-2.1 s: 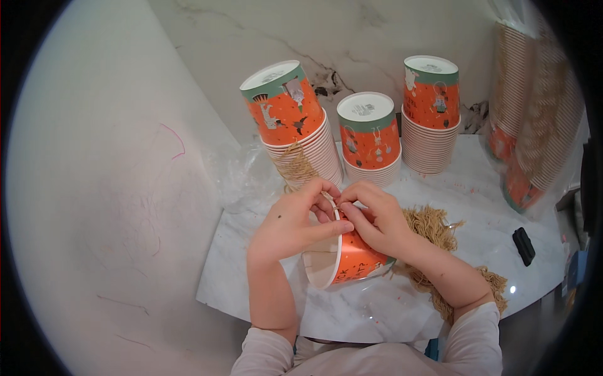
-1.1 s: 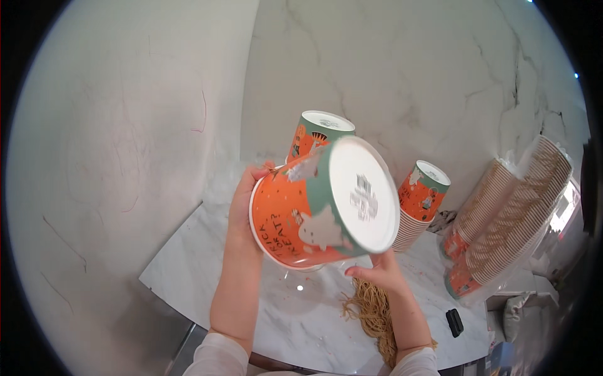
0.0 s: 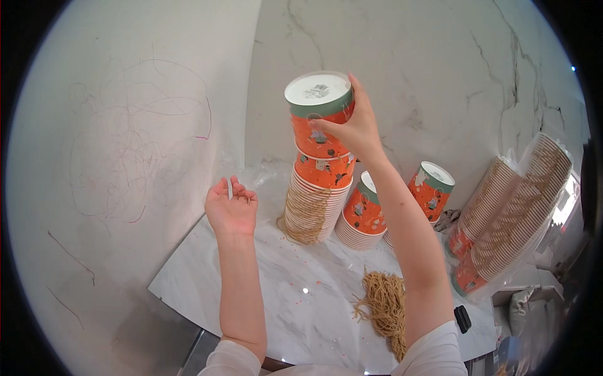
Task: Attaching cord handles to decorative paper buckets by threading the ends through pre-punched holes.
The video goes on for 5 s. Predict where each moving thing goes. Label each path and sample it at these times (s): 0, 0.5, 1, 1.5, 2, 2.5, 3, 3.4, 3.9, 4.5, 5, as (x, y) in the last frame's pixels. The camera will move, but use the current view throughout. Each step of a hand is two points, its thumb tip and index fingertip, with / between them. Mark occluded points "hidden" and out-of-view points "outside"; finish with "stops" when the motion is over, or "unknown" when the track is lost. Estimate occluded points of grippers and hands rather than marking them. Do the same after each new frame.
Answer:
orange Halloween paper bucket: (320, 115) (333, 143) (331, 148) stops
orange Halloween paper bucket: (363, 207) (363, 207) (363, 207) (363, 207) (363, 207) (363, 207) (369, 202) (373, 204) (385, 191) (386, 168) (392, 200)
left hand: (220, 180)/(225, 177) (230, 180)/(231, 178) (235, 181)/(234, 177) (241, 181)/(241, 177) (240, 181)/(239, 178) (236, 181)/(235, 177) (247, 181)/(245, 177) (253, 181)/(253, 177) (251, 182)/(253, 178) (353, 202)/(349, 180) (360, 239)/(368, 226)
right hand: (314, 123)/(352, 76) (331, 134)/(367, 121) (328, 142)/(364, 126) (327, 142)/(362, 127) (326, 144)/(364, 125) (378, 204)/(388, 186) (386, 208)/(393, 197) (391, 207)/(396, 199) (405, 199)/(412, 191) (427, 207)/(439, 199) (425, 213)/(430, 210)

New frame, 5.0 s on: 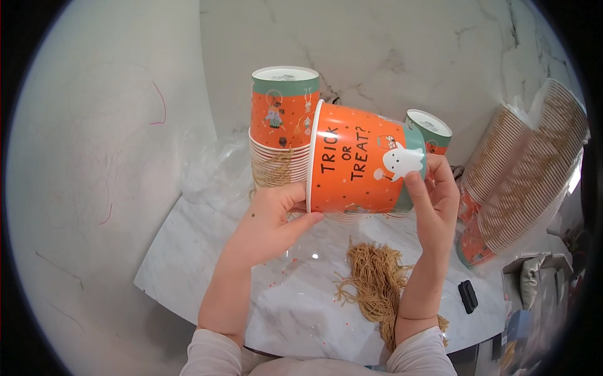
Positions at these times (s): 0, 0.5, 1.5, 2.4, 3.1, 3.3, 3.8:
orange Halloween paper bucket: (366, 160) (341, 178) (336, 178) (350, 178) (324, 234) (337, 238) (325, 244)
left hand: (319, 214)/(329, 197) (321, 231)/(327, 210) (309, 203)/(313, 168) (311, 244)/(321, 217) (301, 220)/(306, 182) (312, 224)/(317, 181) (317, 248)/(318, 223)
right hand: (405, 175)/(413, 172) (381, 216)/(407, 200) (381, 216)/(399, 207) (383, 223)/(401, 210) (400, 246)/(401, 243) (405, 246)/(408, 244) (383, 251)/(387, 247)

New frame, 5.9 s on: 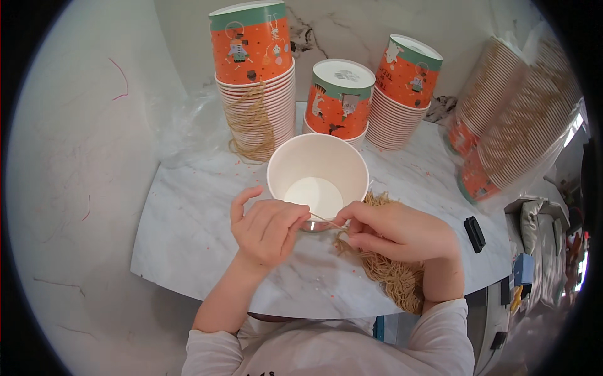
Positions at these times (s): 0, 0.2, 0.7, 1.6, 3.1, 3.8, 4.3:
orange Halloween paper bucket: (318, 181) (318, 181) (318, 181) (318, 181) (355, 227) (354, 254) (275, 168)
single tan cord: (323, 220) (292, 216) (344, 181) (320, 228) hidden hidden hidden
left hand: (303, 213)/(303, 210) (218, 183)/(217, 180) (266, 193)/(260, 182) (317, 233)/(309, 220) (315, 227)/(310, 222) (328, 254)/(318, 246) (246, 217)/(242, 197)
right hand: (354, 241)/(343, 225) (367, 260)/(354, 246) (445, 175)/(446, 173) (334, 241)/(326, 226) (383, 168)/(375, 163) (364, 217)/(359, 206) (366, 181)/(377, 174)

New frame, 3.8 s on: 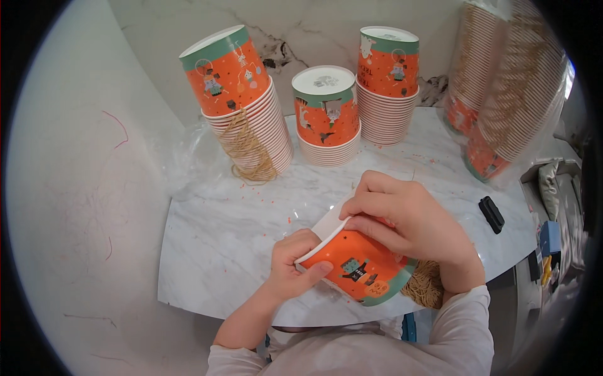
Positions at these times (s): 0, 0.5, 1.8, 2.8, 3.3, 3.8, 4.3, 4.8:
orange Halloween paper bucket: (358, 260) (271, 188) (331, 190) (321, 188) (314, 184) (302, 186) (299, 187) (316, 186)
left hand: (331, 264)/(323, 256) (247, 240)/(243, 221) (304, 241)/(306, 231) (305, 237)/(298, 223) (311, 237)/(295, 218) (313, 237)/(289, 216) (313, 240)/(286, 220) (319, 234)/(305, 221)
right hand: (357, 224)/(349, 214) (354, 187)/(367, 177) (365, 172)/(382, 173) (361, 181)/(382, 172) (365, 174)/(381, 160) (332, 249)/(306, 229) (331, 250)/(306, 228) (331, 246)/(316, 225)

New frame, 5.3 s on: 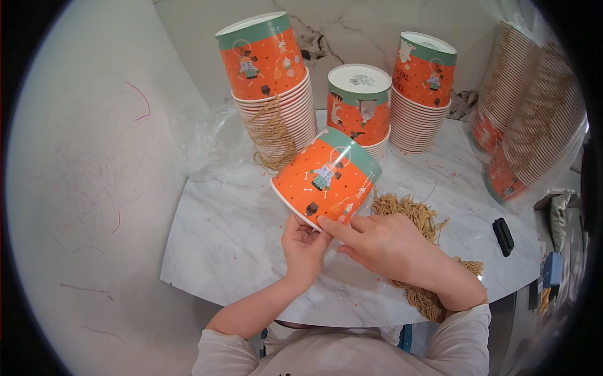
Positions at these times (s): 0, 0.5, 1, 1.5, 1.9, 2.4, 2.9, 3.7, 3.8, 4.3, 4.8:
orange Halloween paper bucket: (326, 180) (326, 176) (346, 181) (355, 178) (353, 180) (352, 183) (343, 183) (322, 194) stops
single tan cord: hidden hidden hidden (351, 227) (350, 225) (346, 226) (343, 221) (338, 216) stops
left hand: (329, 225)/(317, 212) (294, 214)/(301, 207) (316, 217)/(311, 212) (342, 238)/(343, 221) (340, 235)/(340, 226) (335, 232)/(336, 224) (331, 231)/(312, 203) (346, 235)/(311, 198) stops
right hand: (347, 248)/(333, 221) (347, 253)/(331, 218) (356, 249)/(335, 209) (353, 220)/(337, 190) (352, 229)/(343, 208) (351, 234)/(351, 225) (354, 226)/(356, 215) (346, 221)/(348, 210) stops

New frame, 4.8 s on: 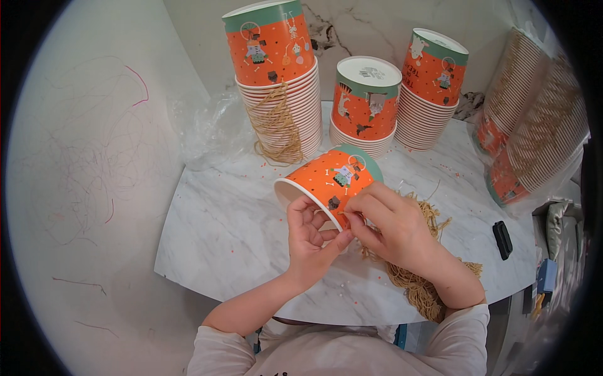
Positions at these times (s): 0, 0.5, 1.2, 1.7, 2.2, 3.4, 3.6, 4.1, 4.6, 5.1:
orange Halloween paper bucket: (330, 187) (330, 191) (320, 198) (356, 267) (381, 283) (369, 277) (361, 272) stops
single tan cord: (344, 213) (344, 215) (352, 209) (356, 208) (361, 213) (339, 208) (340, 216) (351, 216) (355, 218) (353, 210)
left hand: (350, 232)/(317, 192) (332, 222)/(335, 204) (329, 226)/(325, 220) (344, 215)/(350, 207) (347, 205)/(354, 199) (325, 215)/(331, 197) (320, 213)/(317, 203) (325, 205)/(321, 196) (347, 200)/(338, 193) (345, 199)/(348, 192)
right hand: (353, 220)/(354, 209) (352, 223)/(352, 210) (370, 214)/(367, 203) (375, 218)/(363, 207) (371, 226)/(365, 217) (366, 227)/(358, 221) (368, 217)/(362, 212) (372, 186)/(365, 182) (362, 197)/(355, 188) (371, 206)/(365, 195)

